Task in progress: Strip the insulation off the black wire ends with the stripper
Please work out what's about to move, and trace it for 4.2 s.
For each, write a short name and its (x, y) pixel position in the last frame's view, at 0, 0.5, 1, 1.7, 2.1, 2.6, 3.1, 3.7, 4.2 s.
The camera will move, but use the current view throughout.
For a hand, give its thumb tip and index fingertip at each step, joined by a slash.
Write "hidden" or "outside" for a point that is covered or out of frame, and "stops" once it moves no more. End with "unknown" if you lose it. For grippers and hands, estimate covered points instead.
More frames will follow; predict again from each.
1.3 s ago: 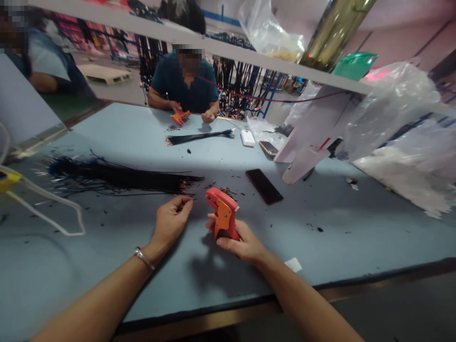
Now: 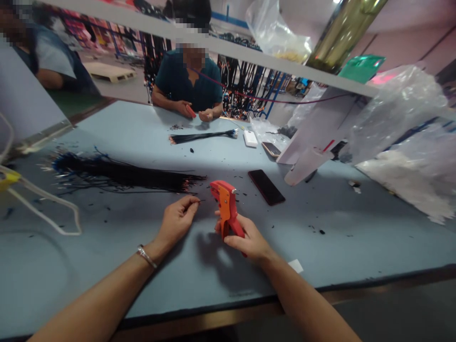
red and orange wire stripper: (227, 206) (227, 206) (243, 200) (223, 213) (221, 213) (221, 211) (209, 221) (211, 220) (230, 211)
left hand: (198, 204)/(200, 206) (197, 201)/(200, 202) (196, 201)/(198, 202) (193, 198)/(196, 201) (196, 203)/(196, 208) (199, 203)/(197, 209) (206, 206)/(202, 206) (206, 209)/(205, 211) (202, 203)/(204, 202)
right hand: (224, 240)/(216, 218) (227, 243)/(214, 221) (239, 231)/(225, 213) (228, 233)/(213, 224) (225, 237)/(214, 225) (225, 235)/(221, 220) (223, 235)/(222, 211) (227, 235)/(223, 213) (235, 233)/(220, 226)

